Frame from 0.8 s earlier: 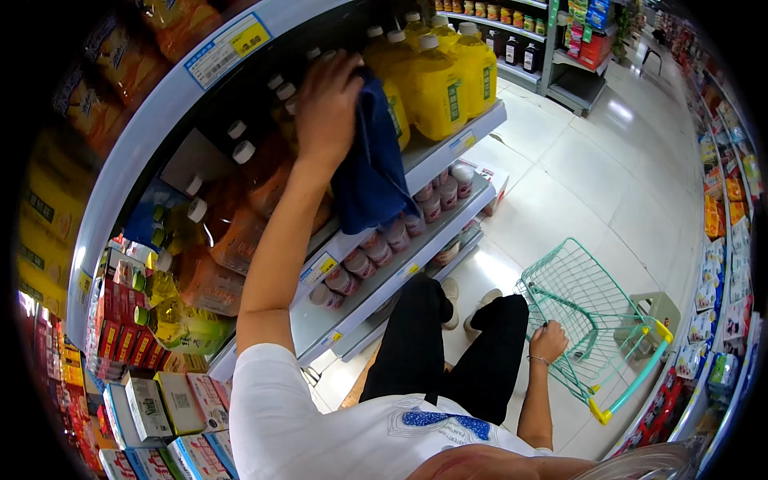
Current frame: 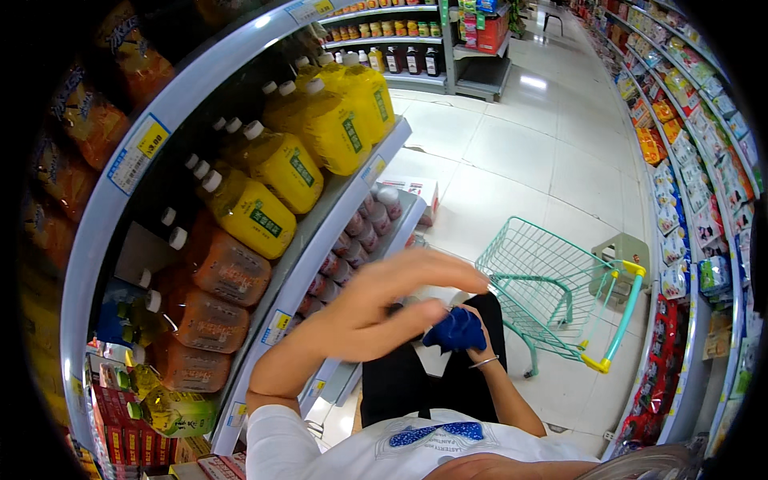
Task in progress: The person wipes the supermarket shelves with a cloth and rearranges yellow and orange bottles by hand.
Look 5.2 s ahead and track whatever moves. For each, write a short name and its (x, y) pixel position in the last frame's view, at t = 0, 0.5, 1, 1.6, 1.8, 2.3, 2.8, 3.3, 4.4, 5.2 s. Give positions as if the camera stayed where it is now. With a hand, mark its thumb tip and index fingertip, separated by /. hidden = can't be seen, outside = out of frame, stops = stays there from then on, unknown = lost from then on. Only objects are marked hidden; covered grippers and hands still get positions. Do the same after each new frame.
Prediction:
blue cloth: (456, 330) (462, 328) (460, 334) (461, 335) (457, 337) (369, 297) (317, 247) (318, 256) (422, 292) (439, 259)
yellow drink bottle: (334, 130) (334, 130) (334, 130) (334, 130) (334, 130) (334, 130) (338, 132) (433, 165) (539, 267) (539, 267)
left hand: (441, 327)/(463, 308) (354, 432)/(365, 392) (429, 446)/(417, 393) (421, 451)/(407, 401) (428, 466)/(411, 419) (367, 314)/(355, 261) (314, 256)/(299, 220) (308, 254)/(295, 219) (411, 301)/(413, 278) (435, 268)/(429, 259)
right hand: (448, 333)/(454, 308) (466, 349)/(462, 330) (461, 349)/(458, 331) (466, 346)/(463, 330) (462, 348)/(459, 329) (391, 303)/(375, 278) (311, 91)/(335, 69) (463, 118)/(476, 116) (530, 300)/(532, 309) unknown

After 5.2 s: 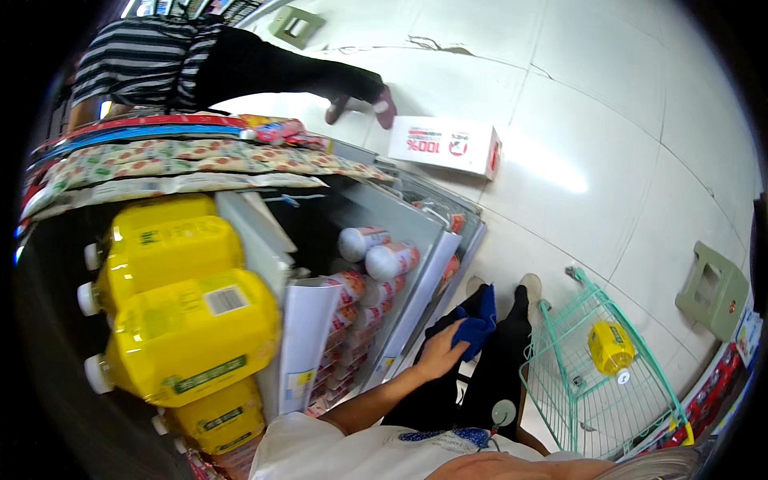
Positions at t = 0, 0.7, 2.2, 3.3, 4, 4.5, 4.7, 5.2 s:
blue cloth: (476, 322) (464, 389) (299, 420) (299, 415) stops
yellow drink bottle: (216, 414) (216, 414) (216, 414) outside (569, 281) (470, 418) stops
yellow drink bottle: hidden hidden (167, 293) (167, 293) (167, 293) (167, 293) (167, 293) (180, 324)
left hand: (465, 343)/(464, 318) (453, 390)/(450, 363) (296, 410)/(255, 404) (291, 405)/(255, 402) (293, 405)/(254, 402) (301, 410)/(259, 401) stops

